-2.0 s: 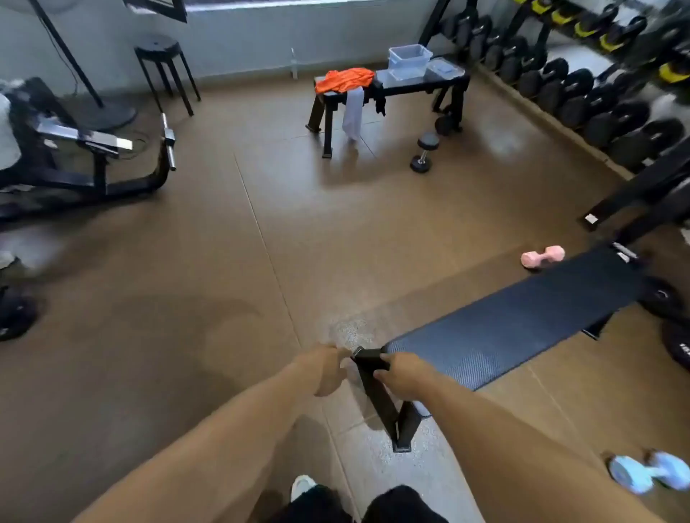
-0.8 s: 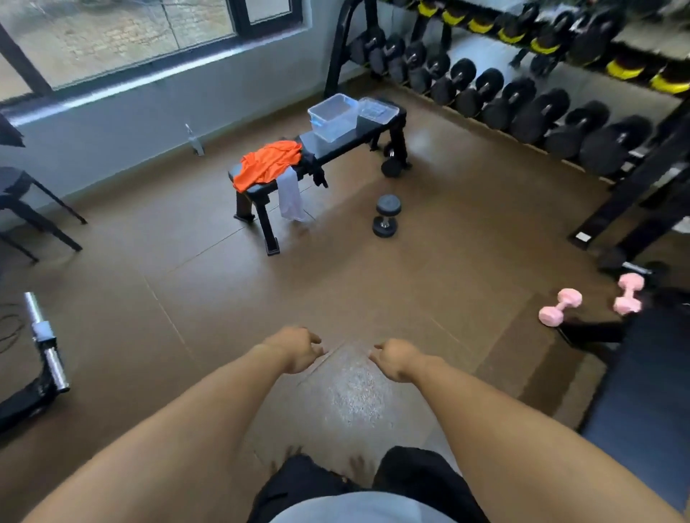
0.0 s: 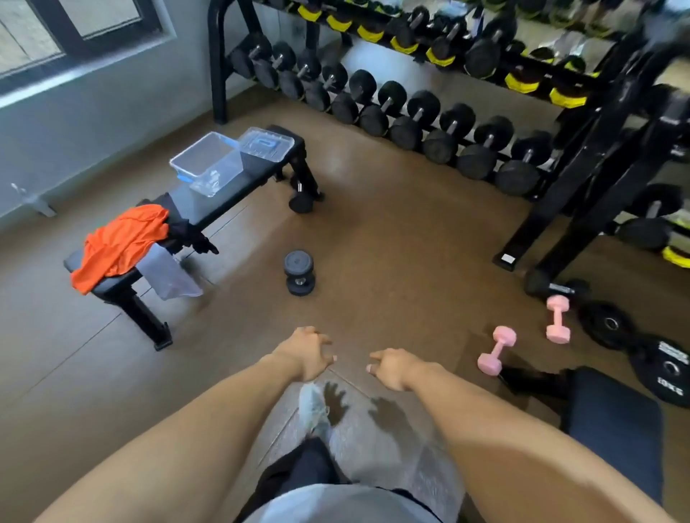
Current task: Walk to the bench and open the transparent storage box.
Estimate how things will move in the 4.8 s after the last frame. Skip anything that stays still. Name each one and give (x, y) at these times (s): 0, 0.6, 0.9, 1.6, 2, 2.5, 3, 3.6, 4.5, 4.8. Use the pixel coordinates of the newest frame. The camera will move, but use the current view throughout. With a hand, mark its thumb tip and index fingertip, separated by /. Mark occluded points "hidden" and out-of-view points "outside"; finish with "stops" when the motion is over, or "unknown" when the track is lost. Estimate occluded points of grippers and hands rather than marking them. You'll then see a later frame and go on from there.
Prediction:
orange sleeveless top: (121, 244) (121, 244) (121, 244) (121, 244) (121, 244) (121, 244) (125, 239) (136, 227) (172, 189) (172, 189)
transparent storage box with blue latches: (207, 164) (207, 164) (207, 164) (207, 164) (207, 164) (207, 164) (207, 164) (207, 164) (218, 158) (220, 154)
left hand: (336, 354)/(327, 339) (331, 212)/(325, 215) (299, 175)/(294, 180) (212, 158)/(202, 162) (175, 159)/(165, 165) (166, 205)/(151, 204) (150, 219)/(136, 219) (151, 219)/(135, 213) (195, 169)/(179, 160) (193, 167)/(181, 156)
right hand: (369, 364)/(373, 353) (348, 208)/(352, 204) (325, 169)/(323, 168) (231, 144)/(226, 143) (190, 143)/(184, 145) (166, 190)/(154, 190) (164, 222)/(141, 216) (155, 200)/(151, 205) (238, 133)/(239, 133) (257, 155)/(258, 153)

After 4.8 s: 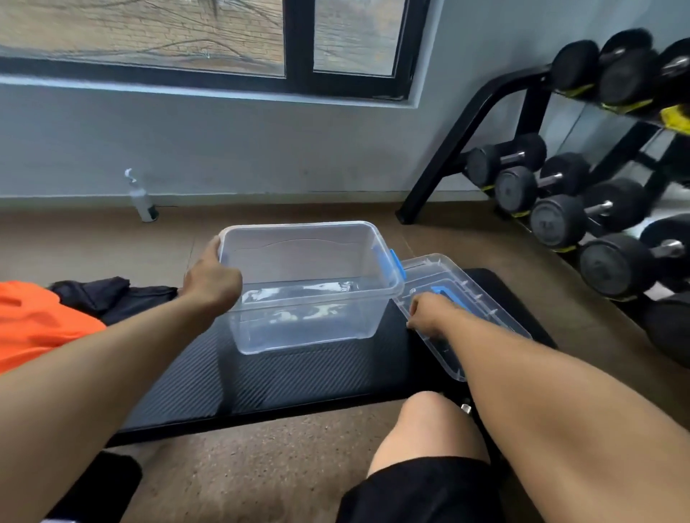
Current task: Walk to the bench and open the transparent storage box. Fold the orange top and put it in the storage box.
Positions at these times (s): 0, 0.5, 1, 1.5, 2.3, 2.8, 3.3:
orange sleeveless top: (34, 321) (34, 321) (34, 321) outside (87, 350) (116, 357) (110, 337)
transparent storage box with blue latches: (308, 286) (390, 280) (313, 278) stops
transparent lid with blue handle: (461, 307) (498, 320) hidden hidden hidden hidden hidden
left hand: (226, 276)/(228, 236) (319, 265)/(305, 230) (145, 290)/(120, 265) (17, 385)/(10, 377) (80, 274)/(78, 266) (148, 318)/(148, 293) (74, 254)/(69, 273)
right hand: (411, 324)/(418, 321) (478, 321)/(473, 316) (222, 212)/(219, 198) (39, 361)/(75, 321) (126, 214)/(137, 218) (164, 303)/(163, 302) (195, 300)/(187, 301)

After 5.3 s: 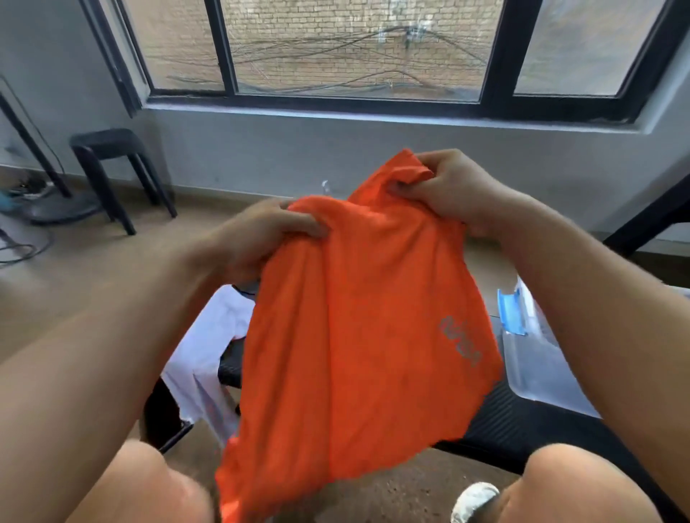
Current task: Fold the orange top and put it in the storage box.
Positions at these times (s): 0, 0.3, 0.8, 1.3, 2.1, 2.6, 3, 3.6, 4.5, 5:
orange sleeveless top: (361, 340) (366, 320) (359, 369) (360, 354) (366, 339) (387, 296) (378, 297) (369, 337) (370, 374) (372, 379)
left hand: (322, 243)/(334, 234) (321, 285)/(319, 275) (348, 303)/(345, 255) (299, 237)/(286, 245) (298, 224)/(296, 230) (305, 124)/(313, 124) (301, 136)/(311, 133) (309, 217)/(315, 216) (306, 315)/(296, 311) (296, 296)/(290, 297)
right hand: (388, 190)/(386, 187) (407, 173)/(400, 177) (349, 285)/(354, 274) (406, 322)/(401, 314) (444, 212)/(425, 206) (470, 113)/(458, 110) (451, 133)/(440, 132) (396, 210)/(405, 210) (405, 324)/(401, 316) (418, 316)/(423, 308)

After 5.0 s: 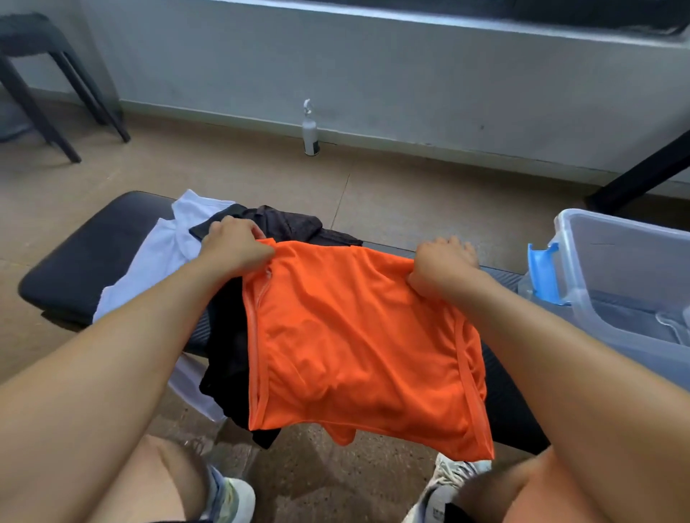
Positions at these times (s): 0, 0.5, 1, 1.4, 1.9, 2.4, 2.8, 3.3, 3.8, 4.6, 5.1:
orange sleeveless top: (364, 345) (368, 334) (340, 306) (338, 326) (304, 335) (317, 344) (313, 344) (310, 319) (355, 323) (378, 320) (377, 284)
left hand: (271, 247)/(263, 249) (276, 259)/(261, 242) (213, 189)/(207, 185) (228, 225)/(233, 221) (304, 227)/(303, 227) (306, 260)/(320, 230) (328, 257)/(320, 244) (256, 215)/(260, 198) (292, 230)/(285, 217) (307, 199)/(312, 181) (297, 179)/(317, 169)
right hand: (421, 273)/(426, 261) (402, 220)/(410, 213) (412, 216)/(428, 219) (408, 241)/(429, 245) (335, 278)/(307, 244) (332, 238)/(343, 240) (323, 253)/(340, 249) (392, 282)/(430, 274) (401, 256)/(405, 240) (434, 219)/(427, 208) (433, 186)/(418, 183)

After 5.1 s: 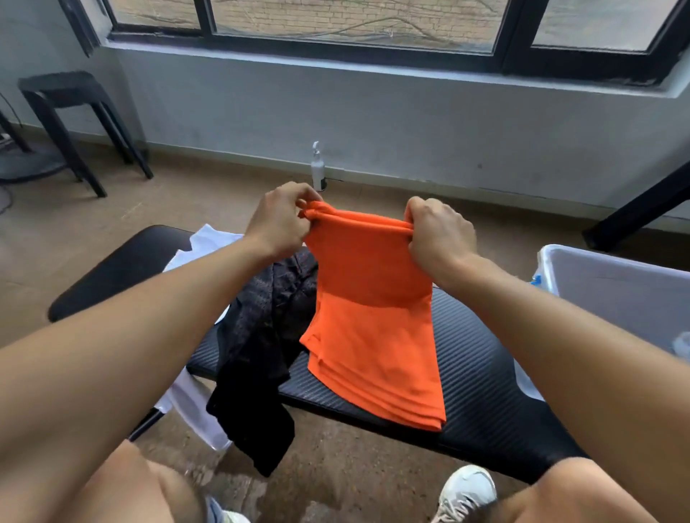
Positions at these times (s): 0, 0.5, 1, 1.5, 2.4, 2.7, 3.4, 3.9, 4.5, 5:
orange sleeveless top: (375, 313) (373, 360) (370, 381) (374, 379) (371, 349) (372, 350) (374, 345) (392, 317) (365, 338) (362, 339)
left hand: (303, 217)/(322, 209) (314, 346)/(320, 326) (345, 329)/(322, 322) (342, 340)/(345, 320) (325, 368)/(334, 348) (339, 343)/(347, 320) (284, 305)/(310, 312) (332, 364)/(324, 361) (356, 313)/(347, 298) (374, 316)/(357, 303)
right hand: (424, 224)/(412, 221) (422, 359)/(412, 349) (389, 373)/(404, 357) (406, 361)/(417, 342) (436, 357)/(419, 353) (413, 332)/(416, 317) (413, 337)/(419, 308) (445, 283)/(433, 253) (366, 315)/(359, 298) (355, 350)/(369, 300)

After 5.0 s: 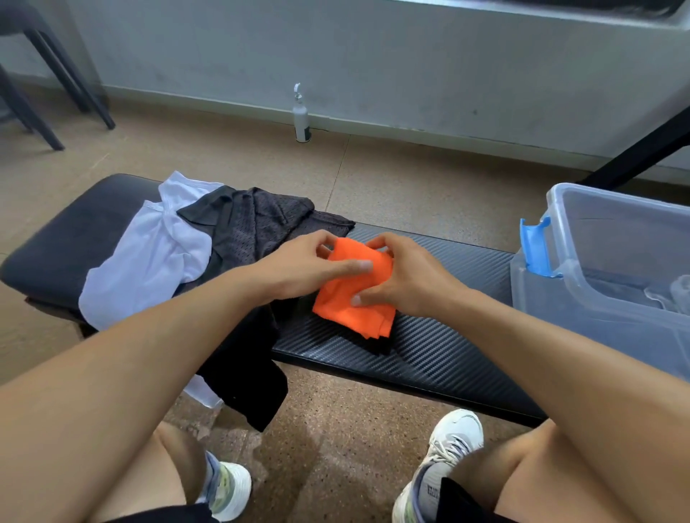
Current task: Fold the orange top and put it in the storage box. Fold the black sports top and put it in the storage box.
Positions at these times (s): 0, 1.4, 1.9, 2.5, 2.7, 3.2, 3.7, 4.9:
orange sleeveless top: (356, 289) (364, 225) (635, 169) (566, 295) (561, 297) (507, 272) stops
black sports top: (248, 253) (248, 253) (248, 253) (248, 253) (248, 253) (248, 253) (248, 253) (287, 293)
left hand: (369, 264)/(349, 252) (354, 196)/(343, 183) (506, 231)/(483, 174) (600, 292)/(601, 215) (603, 295)/(588, 231) (507, 257)/(505, 186) (414, 229)/(395, 172) (296, 261)/(277, 261)
right hand: (348, 302)/(362, 249) (370, 206)/(405, 182) (666, 148)/outside (572, 273)/(589, 278) (566, 280)/(585, 287) (501, 253)/(518, 233) (537, 147)/(516, 133) (339, 288)/(335, 284)

